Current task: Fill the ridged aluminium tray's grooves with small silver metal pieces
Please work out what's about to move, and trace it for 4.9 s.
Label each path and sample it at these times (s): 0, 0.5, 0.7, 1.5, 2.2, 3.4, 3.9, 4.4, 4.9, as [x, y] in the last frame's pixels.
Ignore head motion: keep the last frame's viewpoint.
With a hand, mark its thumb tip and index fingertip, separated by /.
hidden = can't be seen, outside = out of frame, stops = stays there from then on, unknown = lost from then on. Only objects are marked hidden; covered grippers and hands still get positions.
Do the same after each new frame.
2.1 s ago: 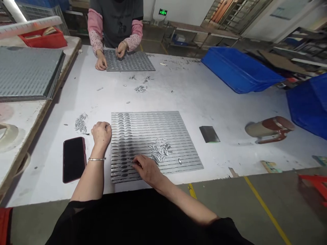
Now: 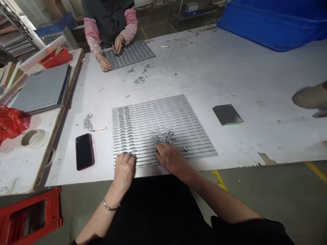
left hand: [133, 158]/[136, 161] [113, 166]/[115, 163] [117, 166]/[119, 163] [118, 153]/[119, 152] [128, 146]/[131, 147] [110, 122]/[111, 122] [126, 107]/[126, 107] [109, 112]/[109, 113] [107, 119]/[109, 119]
right hand: [157, 151]/[157, 154] [145, 160]/[144, 163] [136, 162]/[137, 166] [151, 136]/[152, 139] [145, 119]/[145, 122] [131, 108]/[130, 110] [127, 106]/[127, 107] [133, 110]/[133, 112] [125, 98]/[124, 99]

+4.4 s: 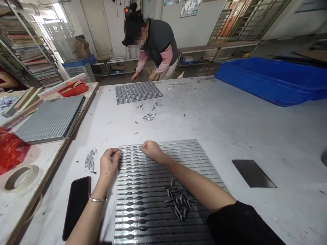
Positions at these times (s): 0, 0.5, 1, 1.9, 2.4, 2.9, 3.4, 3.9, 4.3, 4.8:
left hand: [118, 152]/[118, 152] [115, 161]/[117, 159] [116, 160]/[118, 159] [118, 158]/[119, 159] stops
right hand: [143, 150]/[143, 152] [136, 134]/[134, 134] [145, 151]/[144, 153] [175, 182]/[175, 186] [151, 158]/[150, 160] [144, 151]/[146, 155] [148, 152]/[148, 153] [157, 171]/[156, 174] [143, 154]/[146, 160] [150, 152]/[154, 154]

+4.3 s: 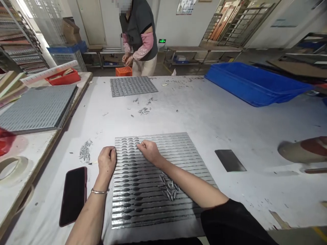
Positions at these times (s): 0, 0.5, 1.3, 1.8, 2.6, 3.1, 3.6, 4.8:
left hand: [114, 150]/[115, 150] [114, 148]/[115, 148] [153, 174]/[155, 176] [126, 152]/[127, 152] [138, 160]/[142, 164] [127, 153]/[130, 154] [128, 159]/[131, 160] [125, 144]/[125, 145]
right hand: [138, 145]/[142, 151] [146, 143]/[149, 145] [150, 154]/[147, 155] [140, 151]/[141, 149] [151, 149]/[148, 150] [143, 155]/[141, 158] [143, 158]/[142, 161] [140, 148]/[140, 149]

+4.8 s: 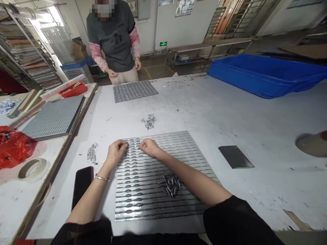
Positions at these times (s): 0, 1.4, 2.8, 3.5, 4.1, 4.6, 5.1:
left hand: [126, 145]/[127, 145] [138, 151]/[141, 155] [113, 168]/[115, 167] stops
right hand: [142, 148]/[141, 150] [157, 155]/[155, 155] [155, 169]/[155, 175] [147, 156]/[147, 155] [153, 162]/[149, 163] [145, 161]/[143, 162] [146, 161]/[145, 161]

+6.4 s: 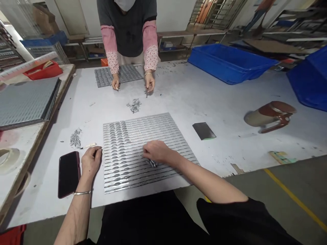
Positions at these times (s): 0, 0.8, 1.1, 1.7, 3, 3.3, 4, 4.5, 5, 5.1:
handful of small silver metal pieces: [153, 163] [153, 163] [153, 163] [153, 163] [141, 166] [142, 170] [122, 181] [123, 175] [119, 173] [119, 174]
left hand: [100, 150]/[101, 149] [100, 151]/[102, 151] [100, 151]/[102, 151] [130, 161]/[131, 157] [142, 155]/[143, 157] unknown
right hand: [142, 153]/[146, 155] [139, 147]/[134, 148] [129, 145]/[131, 149] [150, 142]/[151, 143] [143, 164]/[137, 167] [144, 163]/[137, 166] [139, 150]/[137, 152] [141, 155]/[141, 156] [131, 148]/[130, 150] [131, 149]/[131, 150]

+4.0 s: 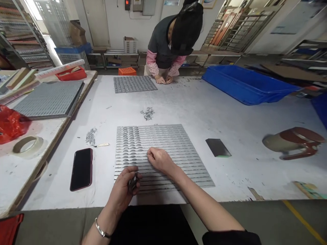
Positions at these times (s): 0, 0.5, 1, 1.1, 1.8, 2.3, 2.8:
handful of small silver metal pieces: [133, 182] [135, 177] [131, 173] [131, 174] [129, 175] [133, 177] hidden
left hand: [137, 172]/[137, 170] [137, 169]/[135, 167] [133, 165]/[131, 166] [133, 165]/[130, 168] [133, 168]/[128, 167] [132, 172]/[129, 170] unknown
right hand: [151, 155]/[148, 157] [152, 161]/[151, 162] [142, 152]/[141, 154] [142, 153]/[142, 154] [143, 156]/[141, 158] [142, 157]/[139, 159] [145, 158]/[141, 160]

